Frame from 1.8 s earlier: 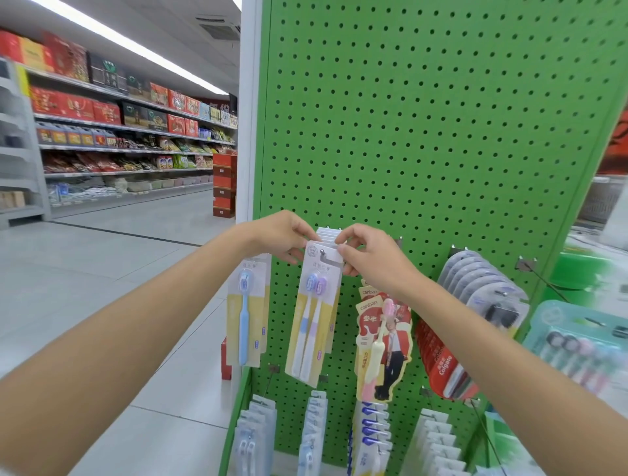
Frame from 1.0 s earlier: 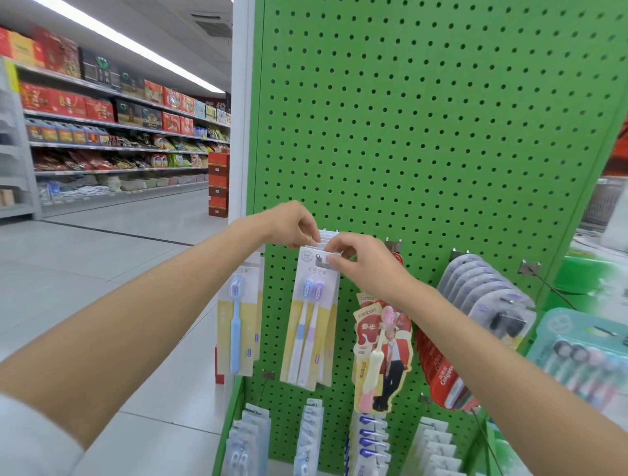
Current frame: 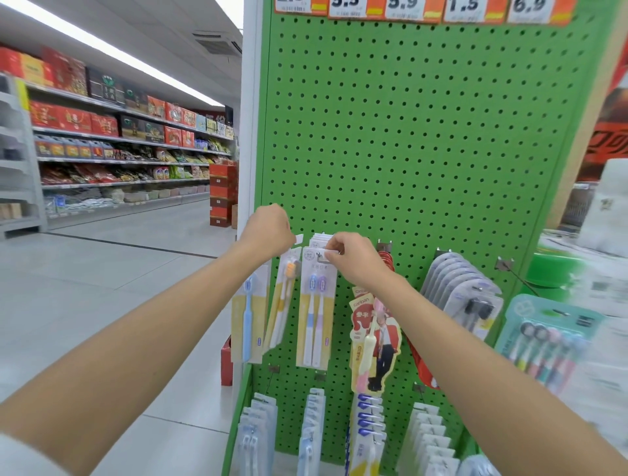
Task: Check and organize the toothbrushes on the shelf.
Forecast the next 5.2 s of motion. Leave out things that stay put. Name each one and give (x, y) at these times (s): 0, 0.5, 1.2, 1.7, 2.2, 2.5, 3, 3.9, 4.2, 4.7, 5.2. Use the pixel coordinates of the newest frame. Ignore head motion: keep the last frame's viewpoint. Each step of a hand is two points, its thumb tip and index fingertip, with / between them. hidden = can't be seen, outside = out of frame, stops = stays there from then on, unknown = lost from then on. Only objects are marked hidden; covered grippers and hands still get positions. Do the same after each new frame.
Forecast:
orange and gray toothbrush twin pack: (282, 297) (299, 308) (330, 376) (331, 423) (320, 409) (330, 412) (316, 408) (333, 464) (344, 463) (335, 448) (300, 378)
left hand: (275, 239)/(280, 245) (292, 238)/(296, 245) (338, 318)/(342, 312) (330, 366)/(337, 361) (304, 356)/(307, 345) (326, 356)/(311, 332) (312, 370)/(316, 350) (338, 401)/(353, 404) (337, 395)/(349, 385) (329, 385)/(335, 377) (295, 320)/(308, 314)
right hand: (330, 251)/(327, 254) (331, 246)/(329, 233) (355, 310)/(350, 306) (345, 374)/(337, 366) outside outside outside/(318, 463) (376, 401)/(364, 410) (330, 436)/(341, 394) (337, 422)/(325, 433) (331, 355)/(327, 328)

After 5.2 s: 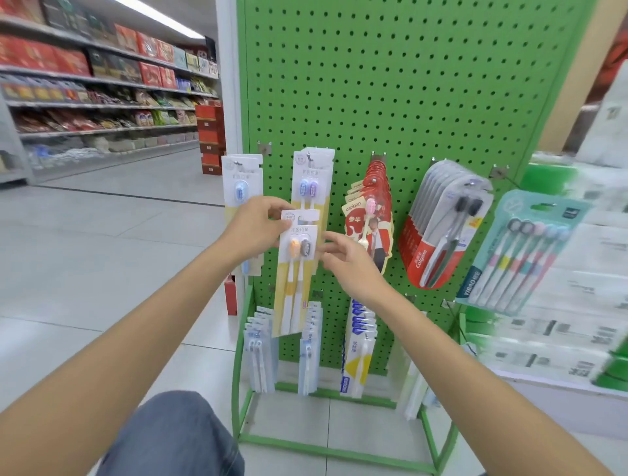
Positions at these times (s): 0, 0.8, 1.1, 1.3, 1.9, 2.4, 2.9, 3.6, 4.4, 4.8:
blue and purple toothbrush twin pack: (310, 196) (307, 218) (303, 221) (306, 219) (306, 217) (307, 211) stops
orange and gray toothbrush twin pack: (295, 273) (277, 184) (280, 191) (279, 190) (285, 197) (297, 204) hidden hidden hidden hidden
orange and gray toothbrush twin pack: hidden hidden hidden hidden hidden hidden hidden (292, 196) (278, 214) (280, 220)
left hand: (288, 222)/(301, 215) (267, 130)/(279, 125) (274, 143)/(283, 139) (274, 145)/(282, 140) (285, 149)/(293, 149) (305, 159)/(312, 164) (308, 159)/(310, 159) (297, 153)/(297, 154) (272, 149)/(269, 150) (269, 156)/(274, 162)
right hand: (324, 254)/(320, 232) (322, 153)/(315, 162) (319, 158)/(310, 165) (320, 158)/(311, 166) (320, 157)/(315, 161) (331, 154)/(325, 151) (327, 157)/(324, 160) (343, 149)/(326, 155) (325, 154)/(319, 146) (312, 159)/(309, 147)

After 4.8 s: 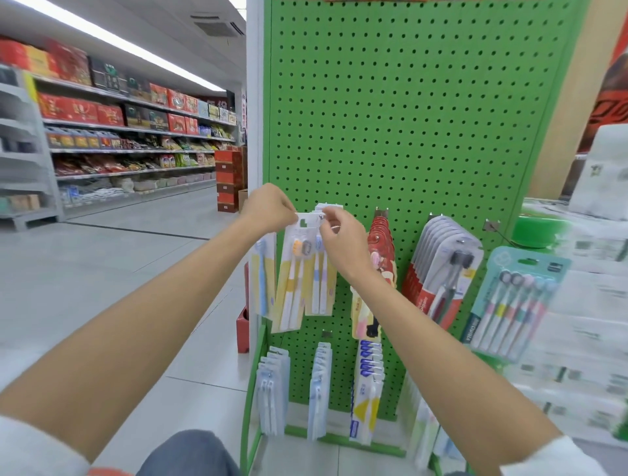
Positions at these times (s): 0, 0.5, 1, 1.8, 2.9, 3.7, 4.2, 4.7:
orange and gray toothbrush twin pack: (295, 272) (329, 326) (336, 361) (324, 364) (337, 383) (340, 384) (338, 387) (321, 349)
left hand: (288, 217)/(292, 222) (328, 278)/(330, 275) (328, 311)/(332, 308) (304, 318)/(309, 314) (332, 337)/(347, 338) (331, 336)/(347, 334) (332, 337)/(338, 336) (319, 307)/(322, 306)
right hand: (324, 221)/(322, 210) (352, 269)/(339, 271) (341, 313)/(335, 318) (335, 439)/(335, 424) (338, 393)/(348, 393) (342, 360)/(349, 343) (338, 363)/(339, 346) (323, 334)/(323, 317)

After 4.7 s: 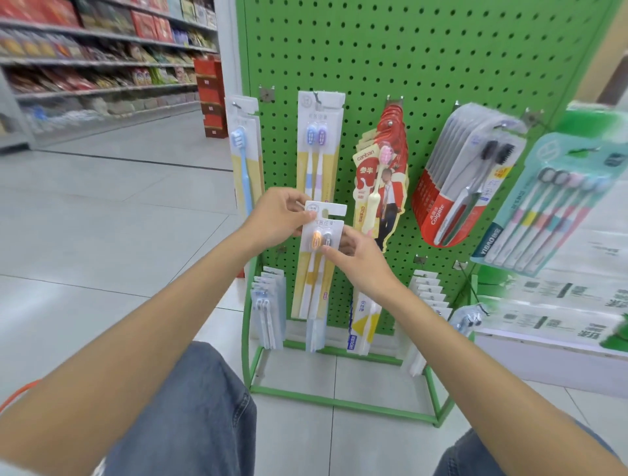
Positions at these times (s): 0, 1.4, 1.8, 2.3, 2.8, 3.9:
orange and gray toothbrush twin pack: (317, 262) (290, 144) (302, 151) hidden hidden hidden
left hand: (315, 215)/(318, 214) (291, 95)/(297, 94) (308, 100)/(315, 101) (306, 87)/(308, 90) (311, 94)/(313, 96) (261, 108)/(265, 110)
right hand: (320, 245)/(320, 227) (332, 89)/(325, 115) (341, 93)/(335, 108) (338, 109)/(340, 113) (340, 110)/(342, 117) (332, 104)/(324, 101)

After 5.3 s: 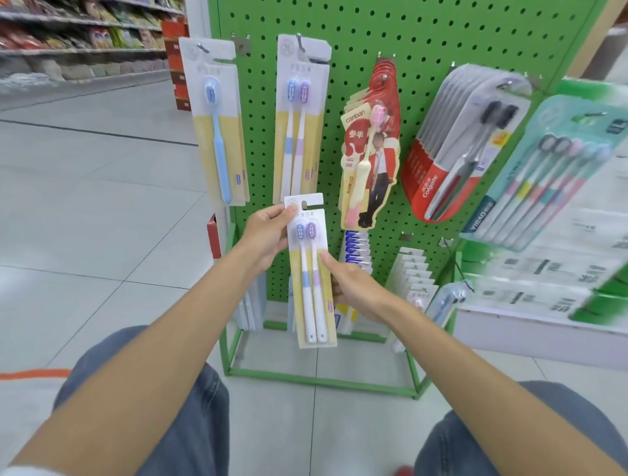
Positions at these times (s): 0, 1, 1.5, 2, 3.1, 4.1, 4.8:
blue and purple toothbrush twin pack: (311, 272) (308, 271) (309, 271) (323, 298) (333, 294) (280, 193) (254, 88)
left hand: (296, 211)/(303, 211) (307, 244)/(302, 225) (307, 229)/(315, 227) (328, 243)/(343, 258) (321, 238)/(325, 232) (270, 115)/(281, 116) outside/(253, 6)
right hand: (317, 256)/(307, 282) (326, 343)/(317, 281) (319, 329)/(322, 321) (349, 250)/(350, 262) (346, 262)/(339, 279) (323, 123)/(313, 122) (342, 20)/(331, 23)

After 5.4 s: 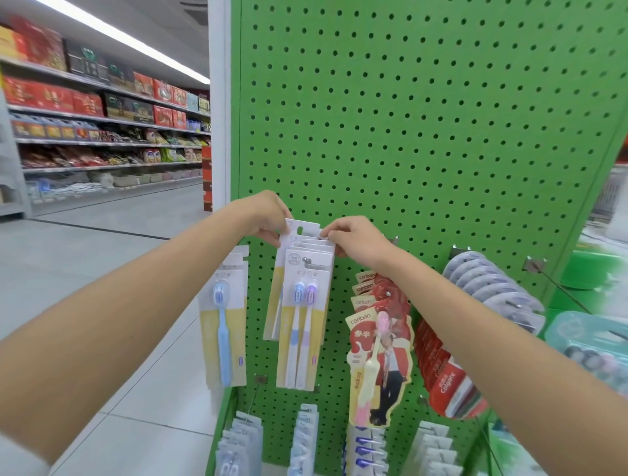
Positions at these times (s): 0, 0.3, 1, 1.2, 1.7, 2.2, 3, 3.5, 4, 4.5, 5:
blue and purple toothbrush twin pack: hidden hidden hidden hidden (266, 294) (265, 329) (311, 430) (309, 475) (285, 473) outside outside
left hand: (286, 233)/(290, 226) (299, 240)/(304, 237) (312, 233)/(314, 233) (307, 231)/(311, 230) (272, 233)/(275, 236) (256, 246)/(262, 253) (307, 330)/(307, 320) (299, 415)/(307, 401) (269, 406)/(273, 394) (308, 440)/(295, 421) (294, 447)/(304, 425)
right hand: (332, 235)/(320, 242) (336, 235)/(326, 236) (333, 240)/(329, 243) (332, 241)/(329, 243) (342, 230)/(336, 232) (336, 248)/(324, 243) (320, 342)/(324, 337) (325, 420)/(312, 433) outside outside outside

